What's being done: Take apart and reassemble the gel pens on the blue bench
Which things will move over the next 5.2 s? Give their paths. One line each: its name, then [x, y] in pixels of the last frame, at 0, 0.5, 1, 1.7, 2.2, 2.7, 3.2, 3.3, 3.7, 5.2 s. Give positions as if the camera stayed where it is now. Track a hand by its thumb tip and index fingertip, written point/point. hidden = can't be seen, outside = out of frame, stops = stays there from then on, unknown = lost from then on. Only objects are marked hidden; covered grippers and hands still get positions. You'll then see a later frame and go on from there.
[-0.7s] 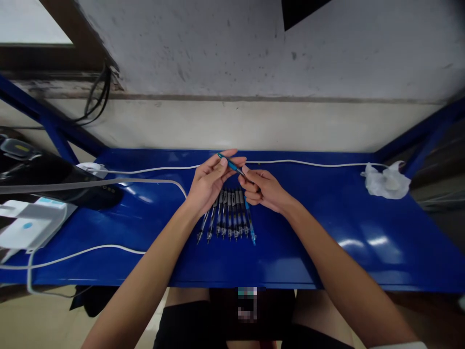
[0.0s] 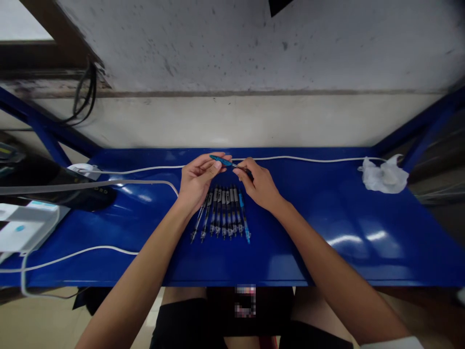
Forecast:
blue gel pen: [229, 164] [228, 167] [222, 169] [197, 155] [203, 159] [205, 158] [205, 159] [206, 160] stops
left hand: [224, 163]/[222, 157] [227, 164]/[220, 167] [219, 158]/[214, 173] [180, 143]/[185, 165] [191, 148]/[193, 165] [194, 149]/[195, 166] [195, 149]/[195, 165] [196, 149]/[196, 163] [213, 156]/[210, 159] [220, 161]/[217, 155]

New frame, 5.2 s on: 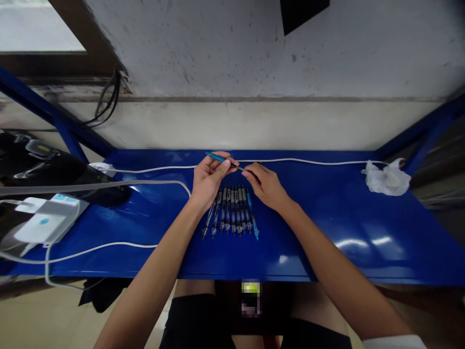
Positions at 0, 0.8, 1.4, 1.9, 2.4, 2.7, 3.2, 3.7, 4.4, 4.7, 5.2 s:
blue gel pen: [222, 160] [240, 173] [244, 171] [240, 169] [240, 168] [241, 171] [226, 162] [238, 164] [239, 165] [237, 162] [235, 160]
left hand: [233, 162]/[229, 156] [248, 178]/[249, 171] [243, 177]/[249, 162] [242, 175]/[240, 175] [239, 174]/[239, 175] [243, 175]/[241, 179] [227, 156]/[235, 160] [237, 161]/[242, 163] [238, 163]/[241, 163] [236, 161]/[237, 164] [232, 159]/[233, 167]
right hand: [243, 174]/[242, 177] [233, 184]/[247, 150] [263, 298]/[262, 290] [260, 288]/[260, 285] [268, 286]/[263, 285] [265, 294]/[259, 291] [230, 182]/[238, 179] unknown

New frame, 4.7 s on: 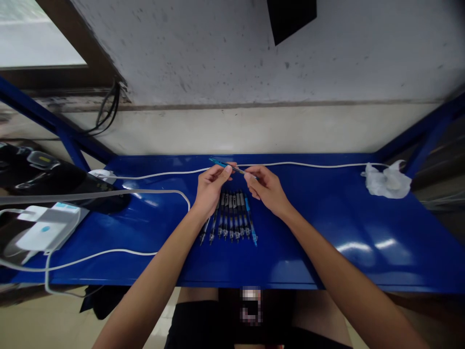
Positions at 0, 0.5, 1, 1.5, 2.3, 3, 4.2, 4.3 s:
blue gel pen: [234, 168] [232, 166] [231, 167] [232, 169] [285, 155] [295, 177] [325, 213] [320, 215]
black gel pen: [205, 229] [205, 229] [205, 229] [205, 229] [205, 229] [205, 229] [172, 216] [168, 218]
left hand: [232, 167]/[234, 169] [229, 164]/[230, 172] [229, 166]/[229, 174] [229, 166]/[228, 170] [206, 182]/[205, 178] [205, 213]/[201, 208] [184, 224]/[185, 211] [182, 224]/[183, 212]
right hand: [246, 175]/[247, 178] [247, 174]/[250, 172] [247, 175]/[248, 174] [247, 175]/[246, 180] [298, 144]/[292, 157] [313, 159]/[310, 162] [321, 232]/[317, 211] [313, 233]/[311, 210]

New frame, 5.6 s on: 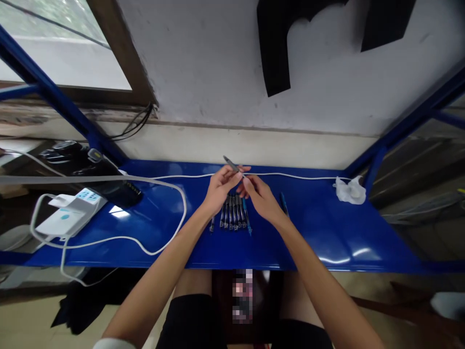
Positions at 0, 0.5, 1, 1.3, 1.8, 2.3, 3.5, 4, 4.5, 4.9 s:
black gel pen: [236, 170] [233, 168] [231, 171] [233, 172] [234, 172] [232, 171] [225, 167] [217, 162] [221, 163] [223, 164]
left hand: [240, 174]/[241, 172] [233, 165]/[235, 165] [233, 167]/[227, 174] [234, 169]/[229, 174] [238, 170]/[232, 174] [238, 170]/[234, 173] [226, 163]/[223, 168] [214, 159]/[213, 164] [222, 161]/[222, 163] [223, 163]/[222, 162]
right hand: [245, 180]/[242, 185] [238, 170]/[245, 185] [237, 178]/[233, 177] [238, 178]/[237, 178] [238, 178]/[237, 177] [239, 177]/[237, 178] [239, 177]/[237, 178] [241, 176]/[238, 177] stops

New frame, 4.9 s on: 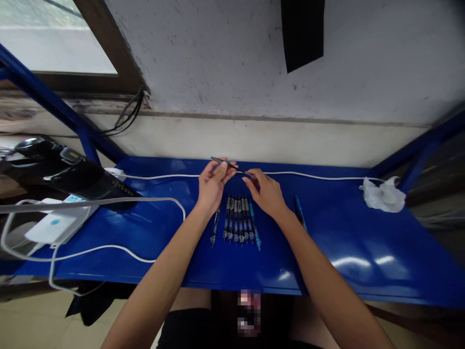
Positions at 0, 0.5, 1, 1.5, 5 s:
black gel pen: [227, 164] [224, 161] [245, 172] [240, 174] [237, 172]
left hand: [228, 163]/[226, 161] [225, 161]/[224, 159] [248, 174]/[248, 168] [248, 176]/[250, 170] [236, 169]/[241, 177]
right hand: [245, 179]/[246, 174] [247, 177]/[248, 174] [243, 181]/[249, 167] [251, 195]/[265, 169] [236, 246]/[230, 238]

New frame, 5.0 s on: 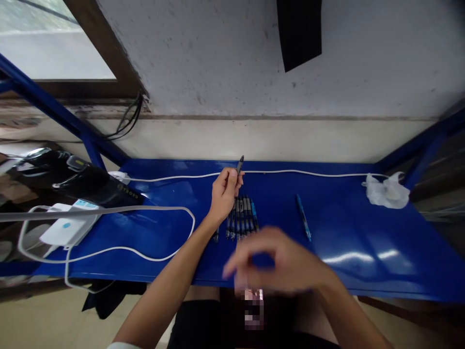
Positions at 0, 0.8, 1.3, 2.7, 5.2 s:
black gel pen: [238, 174] [239, 170] [241, 171] [242, 174] [292, 178]
left hand: [236, 171]/[242, 178] [240, 169]/[247, 171] stops
right hand: [237, 247]/[232, 240] [247, 184]/[245, 191] [258, 174]/[254, 181] [255, 176]/[252, 189] [317, 159]/[305, 178]

